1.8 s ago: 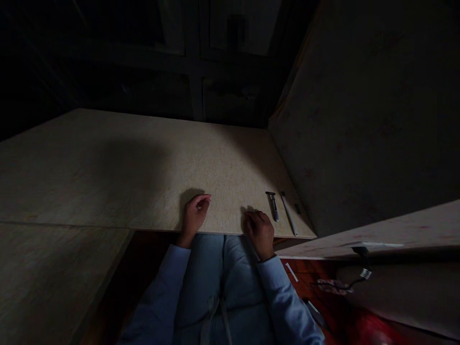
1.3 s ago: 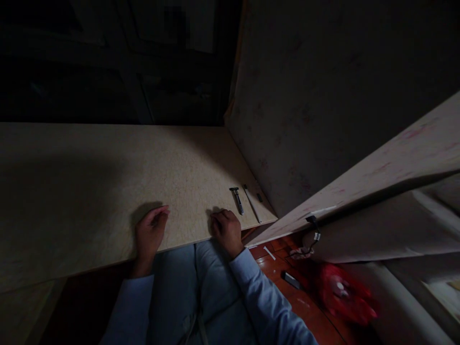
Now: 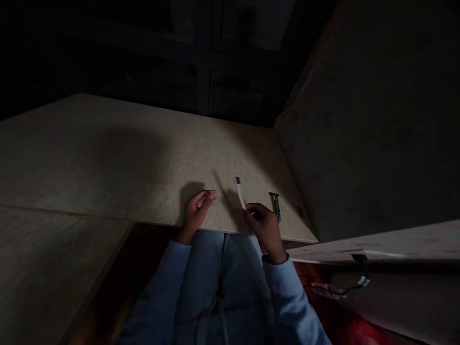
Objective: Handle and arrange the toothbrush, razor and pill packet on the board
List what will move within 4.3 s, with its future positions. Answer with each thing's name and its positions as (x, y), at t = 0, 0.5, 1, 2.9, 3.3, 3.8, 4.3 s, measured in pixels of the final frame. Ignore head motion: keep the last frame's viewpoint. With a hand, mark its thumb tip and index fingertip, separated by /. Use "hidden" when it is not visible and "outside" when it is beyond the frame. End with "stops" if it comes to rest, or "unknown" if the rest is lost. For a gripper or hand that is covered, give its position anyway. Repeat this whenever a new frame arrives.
white toothbrush: (241, 198) (209, 196) (213, 199) stops
small clear and dark green packet: (300, 212) (300, 212) (300, 212) hidden (257, 210) (250, 210) (241, 210)
right hand: (245, 210)/(244, 209) (223, 214)/(221, 212) (226, 218)/(222, 218) (292, 213)/(292, 214) (259, 213)/(258, 216) (243, 207)/(243, 213) (293, 207)/(289, 206)

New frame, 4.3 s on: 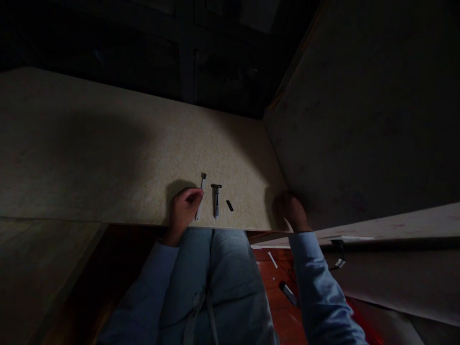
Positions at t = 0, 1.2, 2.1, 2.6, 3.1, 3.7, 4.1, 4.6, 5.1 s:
small clear and dark green packet: (230, 205) (231, 203) (232, 196) (231, 195) (229, 199) stops
right hand: (281, 200)/(277, 199) (236, 205)/(233, 204) (236, 193)/(230, 195) (237, 194)/(229, 195) (233, 204)/(229, 199) (231, 202)/(227, 202) (235, 201)/(229, 202) (231, 209)/(231, 196) (232, 205)/(233, 196)

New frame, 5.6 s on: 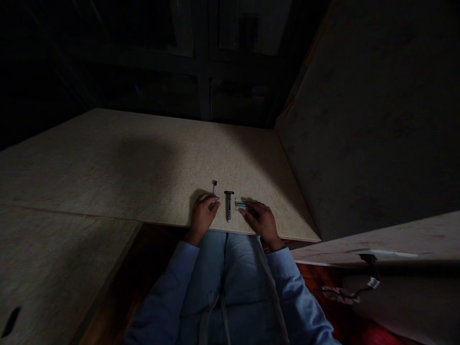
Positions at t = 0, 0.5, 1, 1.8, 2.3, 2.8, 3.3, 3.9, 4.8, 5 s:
black and silver razor: (229, 205) (229, 205) (229, 205) (229, 205) (229, 205) (229, 206) (203, 197) (211, 200) (211, 196) (220, 200)
black razor blade cartridge: (229, 193) (229, 193) (229, 193) (229, 193) (229, 193) (229, 192) (206, 192) (215, 197) (216, 189) (225, 192)
left hand: (218, 203)/(220, 201) (209, 196)/(210, 196) (211, 198)/(212, 198) (215, 202)/(217, 200) (210, 201)/(215, 198) (228, 201)/(224, 196) (206, 199)/(207, 194) (214, 201)/(213, 202) (216, 194)/(216, 196) (223, 199)/(224, 198)
right hand: (243, 212)/(243, 204) (255, 206)/(254, 218) (262, 203)/(261, 218) (256, 206)/(257, 220) (255, 206)/(255, 220) (255, 207)/(256, 221) (255, 206)/(257, 221) (254, 208)/(253, 220) (241, 213)/(242, 202) (238, 215)/(237, 204)

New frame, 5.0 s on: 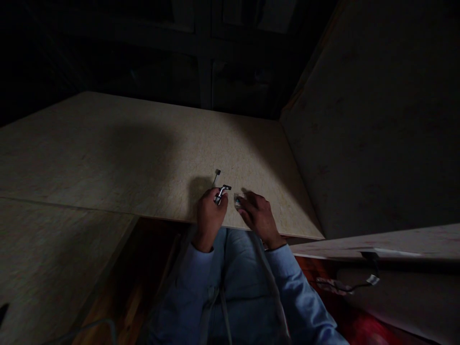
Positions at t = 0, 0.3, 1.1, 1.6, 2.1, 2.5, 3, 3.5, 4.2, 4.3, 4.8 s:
black and silver razor: (221, 195) (224, 197) (211, 212) (216, 216) (223, 223) (222, 222) (220, 196) (223, 200) (226, 198) (229, 199) (255, 203)
black razor blade cartridge: (226, 187) (230, 190) (221, 192) (229, 200) (240, 209) (244, 210) (261, 197) (267, 196) (277, 198) (279, 198) (286, 199)
left hand: (225, 194)/(225, 193) (230, 196)/(231, 197) (216, 195)/(225, 198) (222, 200)/(228, 212) (234, 210)/(231, 228) (232, 208)/(234, 223) (224, 202)/(223, 197) (224, 203)/(223, 200) (225, 203)/(224, 197) (229, 202)/(228, 197) (255, 205)/(254, 202)
right hand: (240, 211)/(238, 199) (240, 211)/(237, 200) (242, 207)/(242, 198) (235, 206)/(233, 194) (242, 217)/(237, 203) (249, 217)/(240, 202) (261, 202)/(261, 193) (266, 202)/(268, 194) (275, 205)/(278, 193) (277, 205)/(280, 194) (285, 205)/(285, 199)

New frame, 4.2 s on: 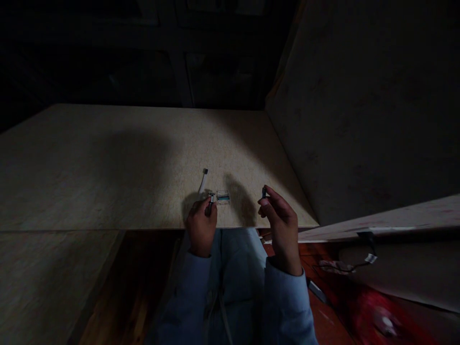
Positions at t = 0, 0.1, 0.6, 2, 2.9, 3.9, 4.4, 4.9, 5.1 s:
white toothbrush: (201, 186) (201, 186) (201, 186) (196, 190) (218, 196) (237, 208) (238, 212) (238, 208) (240, 212)
black and silver razor: (211, 200) (214, 200) (243, 200) (236, 205) stops
black razor blade cartridge: (264, 193) (266, 193) (274, 192) (243, 197) (234, 219) (253, 205) (255, 209) stops
left hand: (214, 204)/(212, 198) (217, 203)/(216, 197) (246, 201)/(245, 199) (207, 201)/(210, 202) (231, 212)/(231, 222) (224, 221)/(223, 233) (225, 224)/(220, 239) (228, 221)/(231, 232) (229, 225)/(236, 233)
right hand: (262, 201)/(265, 188) (264, 201)/(266, 188) (272, 199)/(273, 192) (248, 203)/(245, 197) (231, 231)/(232, 207) (246, 213)/(252, 196) (247, 218)/(252, 199) (253, 222)/(254, 200) (254, 220)/(255, 200)

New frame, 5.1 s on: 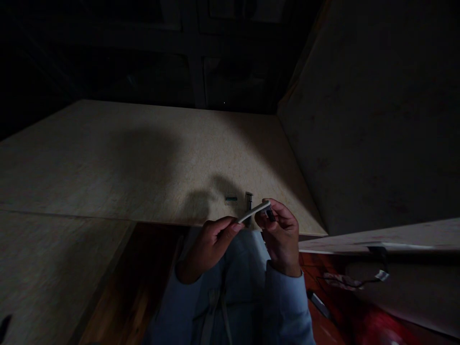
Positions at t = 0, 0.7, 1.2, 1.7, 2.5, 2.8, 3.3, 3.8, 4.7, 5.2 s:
white toothbrush: (251, 213) (252, 221) (243, 206) (254, 218) (242, 213) (248, 215) (237, 210) (245, 217) (233, 207) (224, 198)
black razor blade cartridge: (269, 212) (267, 205) (265, 210) (263, 206) (263, 210) (259, 205) (261, 209) (259, 204) (261, 210) (242, 210)
left hand: (239, 224)/(244, 234) (241, 231)/(243, 236) (234, 219)/(233, 230) (242, 229)/(240, 241) (231, 224)/(233, 234) (235, 226)/(234, 238) (226, 222)/(225, 233) (230, 227)/(230, 237) (224, 218)/(220, 231) (235, 216)/(233, 220)
right hand: (266, 222)/(266, 202) (262, 216)/(266, 199) (260, 221)/(263, 203) (257, 220)/(263, 202) (258, 219)/(260, 201) (256, 221)/(257, 201) (258, 220)/(258, 201) (256, 219)/(259, 201) (259, 222)/(258, 203) (235, 221)/(242, 205)

